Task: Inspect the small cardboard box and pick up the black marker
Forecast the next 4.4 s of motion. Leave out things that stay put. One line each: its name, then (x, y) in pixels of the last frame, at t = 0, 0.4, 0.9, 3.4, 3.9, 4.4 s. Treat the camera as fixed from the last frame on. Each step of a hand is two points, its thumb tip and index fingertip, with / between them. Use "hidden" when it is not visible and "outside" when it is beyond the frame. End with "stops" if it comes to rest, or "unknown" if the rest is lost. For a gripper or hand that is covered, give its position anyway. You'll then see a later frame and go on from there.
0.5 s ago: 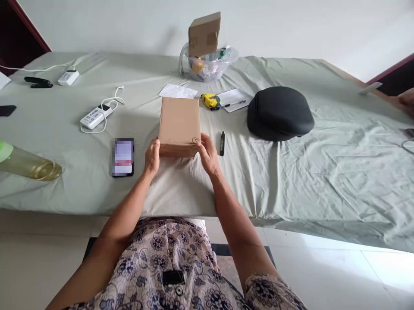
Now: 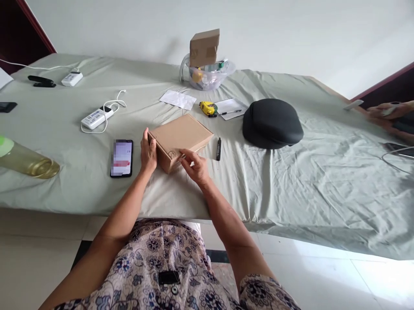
small cardboard box with pen scribbles: (180, 140) (185, 137) (184, 139) (176, 120) stops
left hand: (153, 140)/(149, 130) (180, 161)/(175, 143) (166, 149)/(169, 142) unknown
right hand: (179, 158)/(178, 151) (179, 155)/(180, 148) (214, 138)/(215, 139) (173, 158)/(181, 140) (169, 162)/(174, 145) (187, 150)/(192, 140)

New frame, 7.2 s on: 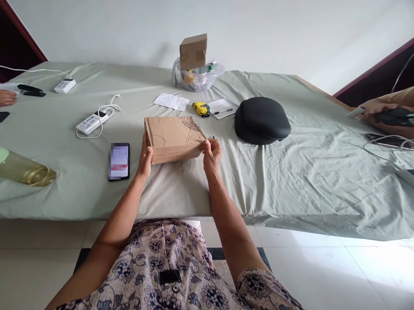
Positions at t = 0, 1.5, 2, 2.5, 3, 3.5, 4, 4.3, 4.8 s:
left hand: (148, 148)/(152, 132) (152, 145)/(144, 132) (149, 143)/(141, 133) (160, 148)/(144, 132) (171, 153)/(148, 136) (160, 147)/(147, 135) (151, 146)/(148, 142) (151, 153)/(150, 151) (168, 153)/(147, 140)
right hand: (206, 139)/(204, 145) (199, 143)/(198, 133) (198, 143)/(197, 132) (201, 143)/(199, 133) (178, 150)/(206, 133) (198, 143)/(207, 132) (198, 143)/(197, 139) (194, 152)/(192, 148) (180, 149)/(204, 135)

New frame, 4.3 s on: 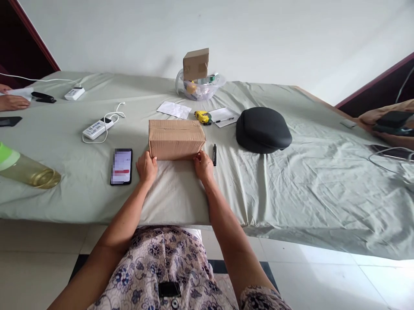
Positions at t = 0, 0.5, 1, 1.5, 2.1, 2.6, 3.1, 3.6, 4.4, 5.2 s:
small cardboard box with pen scribbles: (176, 139) (179, 139) (178, 138) (178, 136) (180, 135) (179, 136) (172, 138) (186, 141) (189, 140) (181, 138)
left hand: (154, 158)/(152, 156) (170, 159)/(150, 146) (168, 156)/(149, 145) (163, 153)/(150, 146) (156, 151)/(153, 143) (157, 153)/(159, 146) (155, 157)/(158, 149) (174, 161)/(168, 141) (176, 163)/(168, 147) (168, 157)/(158, 138)
right hand: (195, 159)/(194, 155) (182, 155)/(206, 142) (191, 153)/(205, 140) (202, 151)/(201, 146) (194, 152)/(202, 147) (205, 147)/(223, 137) (170, 154)/(198, 126) (184, 147)/(219, 124) (214, 135)/(212, 128) (197, 157)/(197, 138)

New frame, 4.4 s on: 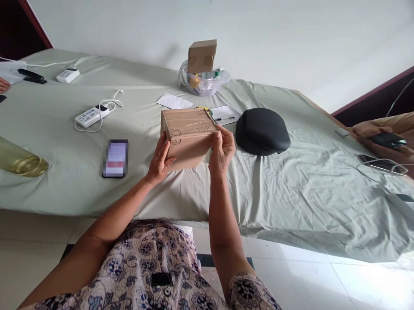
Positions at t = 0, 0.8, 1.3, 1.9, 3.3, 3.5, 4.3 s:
small cardboard box with pen scribbles: (188, 136) (180, 133) (180, 131) (181, 127) (184, 133) (183, 135) (178, 134)
left hand: (173, 159)/(166, 142) (165, 152)/(156, 131) (167, 161)/(156, 139) (157, 152)/(156, 142) (155, 154)/(157, 132) (153, 149)/(159, 132) (163, 152)/(159, 150)
right hand: (215, 133)/(213, 125) (195, 154)/(196, 134) (188, 164)/(188, 143) (181, 155)/(189, 141) (208, 151)/(191, 136) (200, 152)/(192, 139) (189, 148)/(195, 133)

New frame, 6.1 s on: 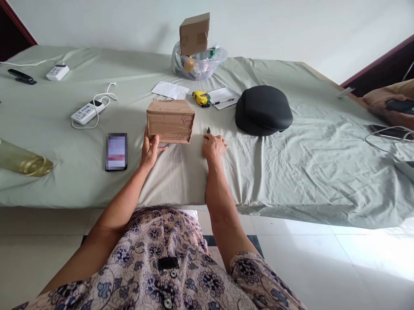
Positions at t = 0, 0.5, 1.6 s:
black marker: (208, 133) (214, 134) (222, 131)
left hand: (158, 135)/(152, 123) (158, 135)/(151, 122) (157, 140)/(155, 133)
right hand: (206, 139)/(203, 136) (207, 133)/(208, 122) (212, 131)/(212, 126)

